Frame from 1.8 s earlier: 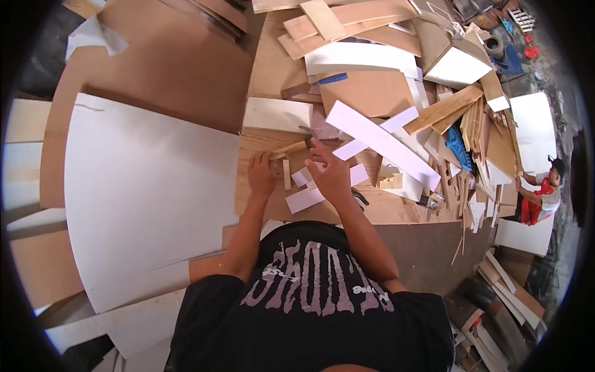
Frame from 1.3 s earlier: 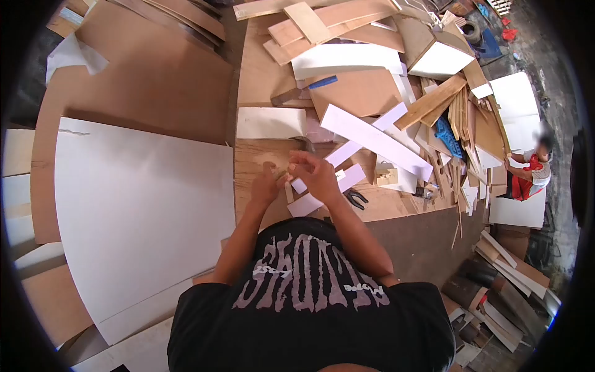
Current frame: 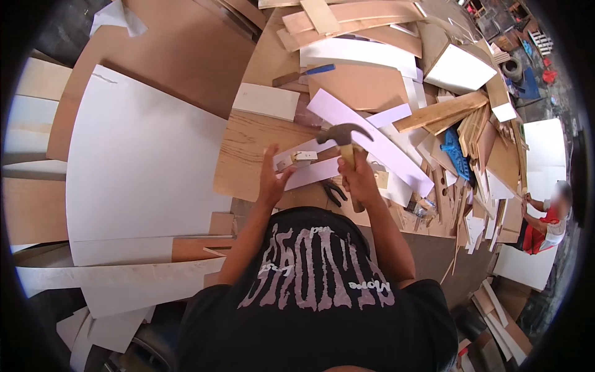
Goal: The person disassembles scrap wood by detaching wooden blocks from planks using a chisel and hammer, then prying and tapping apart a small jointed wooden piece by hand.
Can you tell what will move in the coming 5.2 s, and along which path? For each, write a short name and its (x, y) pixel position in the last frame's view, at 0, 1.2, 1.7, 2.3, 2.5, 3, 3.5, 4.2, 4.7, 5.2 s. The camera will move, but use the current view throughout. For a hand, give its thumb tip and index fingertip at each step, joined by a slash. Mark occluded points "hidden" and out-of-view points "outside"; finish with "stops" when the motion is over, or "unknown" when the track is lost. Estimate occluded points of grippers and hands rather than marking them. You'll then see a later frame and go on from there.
claw hammer with wooden handle: (348, 156) (338, 154) (342, 154) (338, 156) (328, 161) (342, 158) (326, 163) (346, 162) (346, 169) (343, 165)
left hand: (291, 166)/(269, 144) (308, 161)/(299, 150) (297, 153)/(300, 149) (295, 153)/(299, 145) (294, 154)/(300, 147) (294, 154)/(299, 145) (293, 153)/(298, 143) (300, 163)/(295, 149) (302, 170)/(296, 157) (288, 170)/(280, 159)
right hand: (341, 156)/(340, 156) (330, 162)/(337, 155) (331, 163)/(338, 157) (329, 164)/(336, 158) (322, 169)/(329, 163) (329, 164)/(336, 159) (324, 170)/(333, 161) (338, 168)/(346, 166) (346, 181)/(350, 162) (344, 178)/(347, 161)

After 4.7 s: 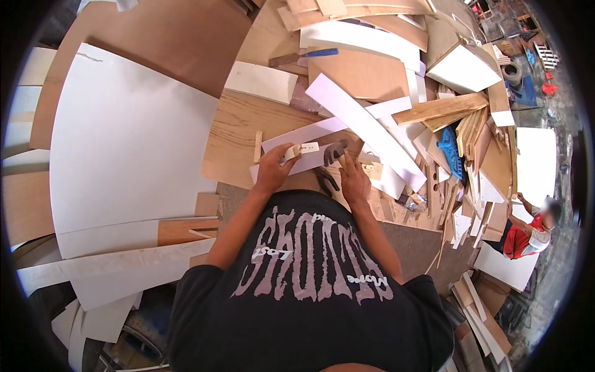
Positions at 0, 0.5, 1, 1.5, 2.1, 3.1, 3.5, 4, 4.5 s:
small jointed wooden piece: (301, 150) (285, 149) (248, 143) (225, 133) (237, 156) (231, 160) (246, 153) (254, 147) (249, 150)
left hand: (297, 158)/(292, 145) (283, 159)/(276, 146) (246, 154)/(238, 142) (224, 143)/(219, 117) (230, 166)/(230, 140) (230, 173)/(232, 135) (244, 165)/(249, 131) (249, 158)/(254, 125) (245, 161)/(250, 125)
right hand: (341, 171)/(346, 152) (338, 167)/(343, 150) (334, 167)/(341, 152) (236, 151)/(239, 115) (234, 177)/(245, 146) (236, 147)/(242, 144) (255, 137)/(261, 140) (263, 130)/(267, 133) (253, 131)/(257, 133)

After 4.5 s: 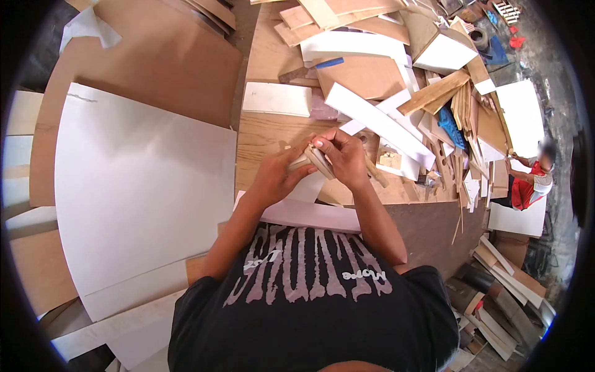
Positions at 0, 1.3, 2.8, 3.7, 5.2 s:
claw hammer with wooden handle: (374, 168) (374, 168) (374, 168) (374, 168) (447, 155)
small jointed wooden piece: (314, 159) (311, 155) (321, 152) (367, 175) (400, 162)
left hand: (314, 170)/(311, 137) (303, 163)/(302, 144) (316, 158)/(318, 136) (366, 155)/(360, 169) (404, 154)/(393, 159)
right hand: (315, 141)/(315, 143) (311, 168)/(309, 146) (323, 169)/(322, 151) (372, 191)/(369, 177) (445, 158)/(440, 170)

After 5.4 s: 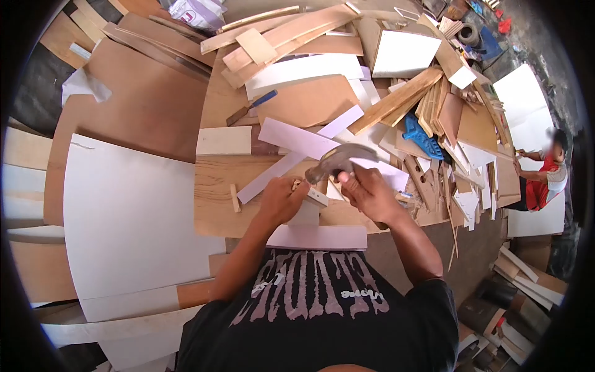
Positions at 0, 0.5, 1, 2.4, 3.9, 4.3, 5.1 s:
claw hammer with wooden handle: (351, 173) (347, 164) (331, 168) (337, 183) (352, 189) (363, 190) (334, 198)
small jointed wooden piece: (311, 192) (306, 196) (311, 196) (308, 201) (311, 198) (309, 201) (297, 201)
left hand: (307, 182)/(302, 190) (305, 186)/(297, 197) (308, 183)/(299, 193) (305, 189)/(298, 198) (328, 210)/(316, 197) (325, 216)/(309, 202) (320, 213)/(305, 198)
right hand: (342, 170)/(349, 186) (334, 158)/(336, 174) (319, 176)/(333, 180) (326, 187)/(334, 190) (343, 189)/(349, 197) (356, 184)/(355, 205) (324, 202)/(338, 212)

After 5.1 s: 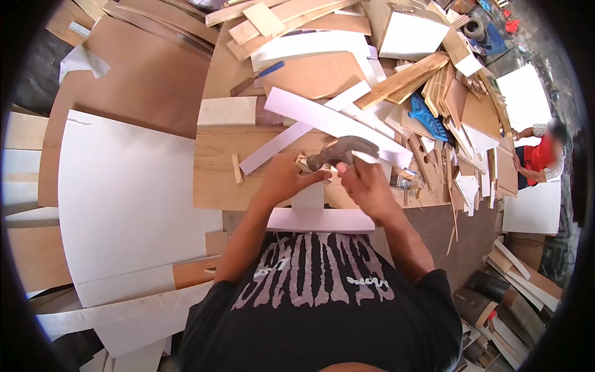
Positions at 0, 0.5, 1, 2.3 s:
claw hammer with wooden handle: (348, 162) (372, 150) (348, 139) hidden
small jointed wooden piece: (309, 166) (307, 165) (284, 165) (218, 153)
left hand: (333, 178)/(316, 164) (317, 182)/(305, 164) (286, 178)/(278, 162) (219, 171)/(221, 147)
right hand: (338, 165)/(350, 179) (372, 136)/(359, 153) (339, 140)/(346, 143) (242, 186)/(236, 139)

